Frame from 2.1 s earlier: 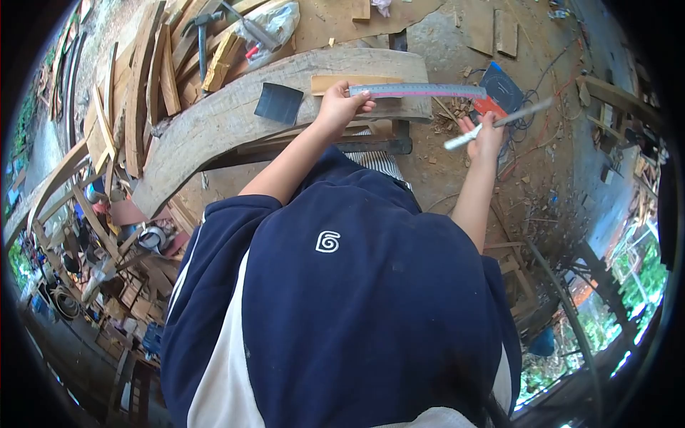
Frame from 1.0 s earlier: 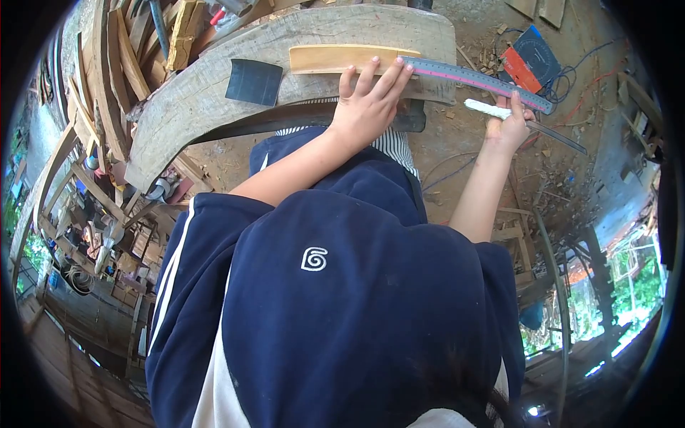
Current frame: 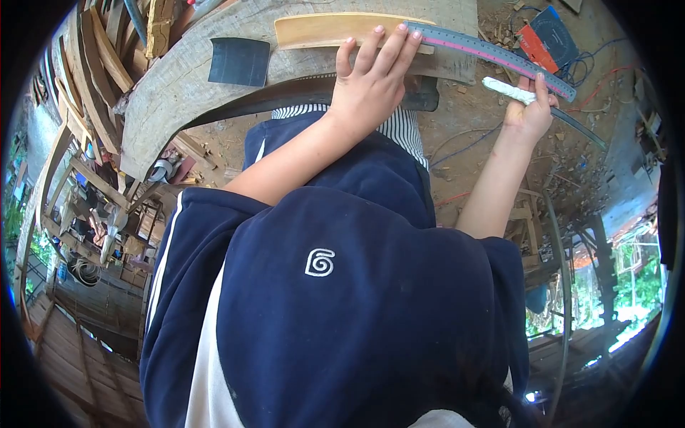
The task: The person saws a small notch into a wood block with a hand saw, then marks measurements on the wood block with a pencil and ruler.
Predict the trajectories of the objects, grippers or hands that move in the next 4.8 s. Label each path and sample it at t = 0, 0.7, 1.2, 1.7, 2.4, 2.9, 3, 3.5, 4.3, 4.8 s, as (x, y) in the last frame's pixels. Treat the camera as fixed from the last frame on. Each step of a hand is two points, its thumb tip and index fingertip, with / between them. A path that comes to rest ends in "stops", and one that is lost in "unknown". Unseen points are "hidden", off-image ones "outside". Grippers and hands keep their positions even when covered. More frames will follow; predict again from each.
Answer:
thin saw blade with white wrapped handle: (550, 109) (548, 105) (536, 103) (452, 64) (444, 61) stops
right hand: (539, 76)/(546, 99) (537, 73)/(544, 93) (538, 78)/(540, 88) (447, 69)/(457, 59) (443, 63)/(444, 48) stops

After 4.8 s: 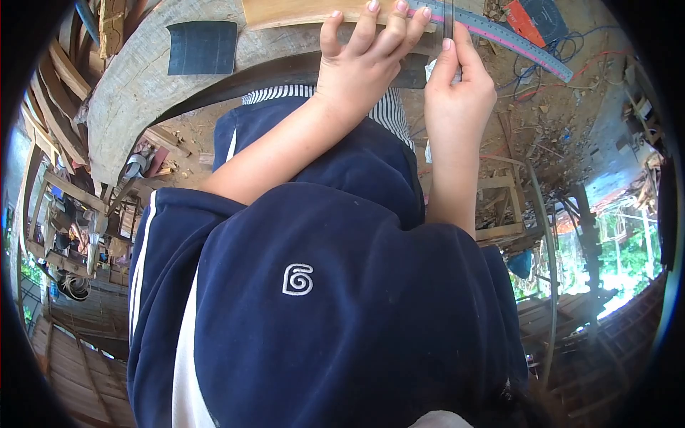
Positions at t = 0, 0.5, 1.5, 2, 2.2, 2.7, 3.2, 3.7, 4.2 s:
metal ruler with pink stripe: (495, 31) (515, 10) (492, 36) (492, 30) (496, 38) stops
thin saw blade with white wrapped handle: (447, 37) (445, 21) (461, 27) (450, 19) stops
left hand: (389, 55)/(420, 15) (386, 56)/(419, 15) (357, 63)/(382, 16) (353, 57)/(374, 7) (359, 57)/(379, 8) stops
right hand: (447, 41)/(450, 21) (449, 32)/(454, 17) (437, 23)/outside (425, 13)/outside (429, 16)/outside (428, 16)/outside stops

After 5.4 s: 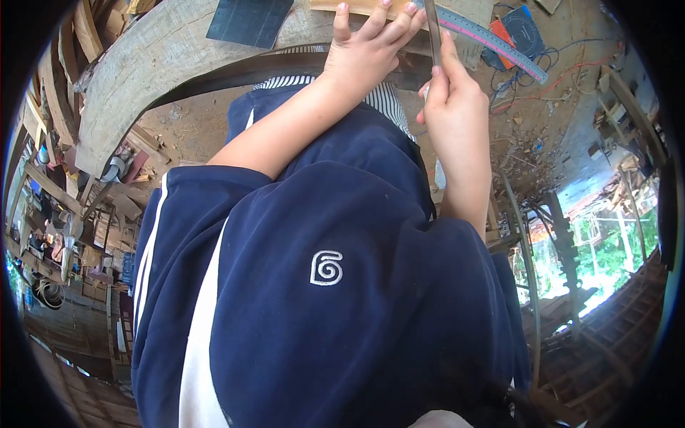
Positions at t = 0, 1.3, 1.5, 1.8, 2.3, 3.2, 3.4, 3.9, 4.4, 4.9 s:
metal ruler with pink stripe: (487, 39) (488, 41) (486, 39) (486, 40) (486, 39) (492, 44) (475, 34) (490, 44) (475, 35) (461, 26)
thin saw blade with white wrapped handle: (437, 64) (443, 79) (444, 79) (445, 82) (455, 102) (478, 112) (523, 114) (515, 87) (501, 69) (497, 63)
left hand: (386, 52)/(417, 16) (389, 53)/(415, 19) (388, 55)/(415, 19) (386, 53)/(415, 19) (390, 50)/(420, 17) (390, 45)/(420, 16) (384, 50)/(417, 18) (361, 55)/(401, 19) (375, 57)/(404, 17) (366, 53)/(402, 15)
right hand: (435, 71)/(439, 42) (443, 91)/(444, 56) (444, 90)/(445, 58) (443, 93)/(445, 62) (457, 107)/(455, 67) (469, 123)/(471, 87) (512, 118)/(525, 86) (505, 80)/(507, 81) (482, 43)/(495, 56) (474, 37)/(491, 54)

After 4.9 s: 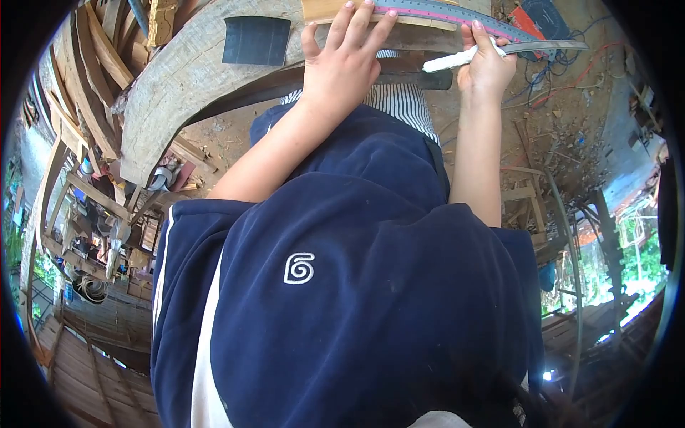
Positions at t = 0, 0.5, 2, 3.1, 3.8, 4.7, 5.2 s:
thin saw blade with white wrapped handle: (505, 48) (503, 47) (511, 51) (511, 50) (511, 49) (427, 79) (424, 79)
right hand: (476, 24)/(497, 39) (471, 21)/(493, 37) (483, 26)/(502, 40) (484, 26)/(502, 41) (483, 25)/(503, 40) (430, 84)/(425, 87) (421, 82)/(421, 81)

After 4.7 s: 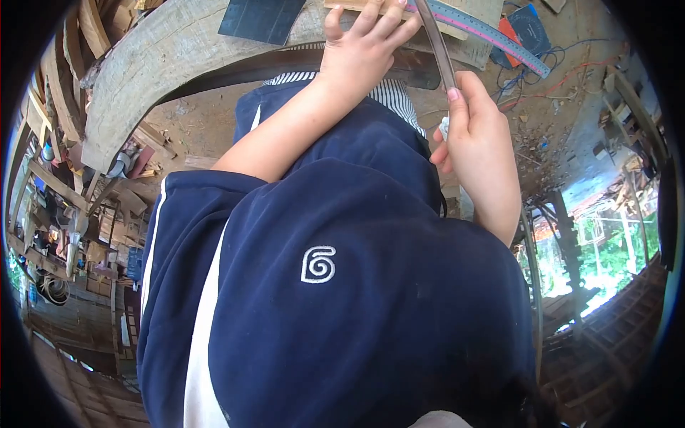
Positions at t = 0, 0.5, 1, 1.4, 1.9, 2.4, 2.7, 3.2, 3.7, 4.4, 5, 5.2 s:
metal ruler with pink stripe: (482, 30) (478, 27) (477, 29) (480, 30) (480, 32) (482, 29) (478, 27) (458, 18) stops
thin saw blade with white wrapped handle: (449, 86) (449, 85) (442, 85) (443, 89) (442, 93) (517, 95) (504, 67) (496, 56) stops
left hand: (383, 52)/(410, 19) (384, 52)/(412, 19) (384, 48)/(409, 20) (385, 47)/(410, 20) (382, 43)/(410, 19) (385, 47)/(419, 13) (381, 47)/(417, 12) (356, 47)/(395, 8) (349, 45)/(387, 5) (357, 48)/(394, 7) stops
right hand: (454, 91)/(445, 92) (449, 88)/(442, 86) (441, 88)/(433, 92) (443, 94)/(436, 95) (441, 96)/(433, 95) (529, 77)/(514, 77) (493, 41)/(499, 53) (481, 33)/(491, 44) (474, 31)/(489, 45) (478, 32)/(491, 46) stops

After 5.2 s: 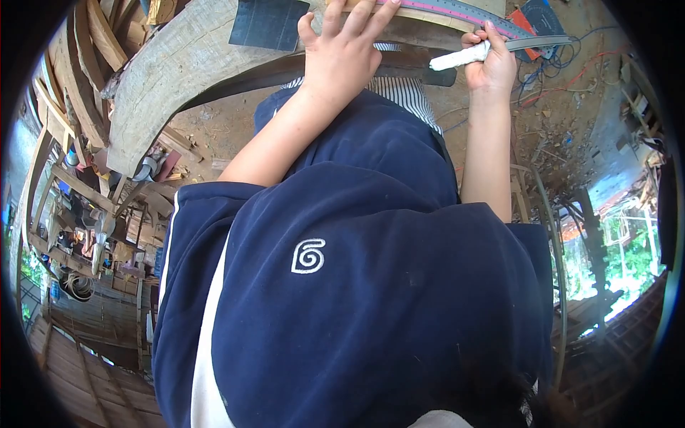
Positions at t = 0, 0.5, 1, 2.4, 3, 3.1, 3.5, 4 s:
thin saw blade with white wrapped handle: (503, 46) (503, 45) (503, 44) (503, 47) (503, 46) (502, 46) (504, 62) (416, 59)
right hand: (486, 24)/(500, 38) (486, 24)/(500, 38) (486, 24)/(500, 37) (485, 24)/(495, 31) (486, 24)/(494, 30) (486, 24)/(494, 29) (504, 43)/(499, 48) (411, 60)/(409, 84)

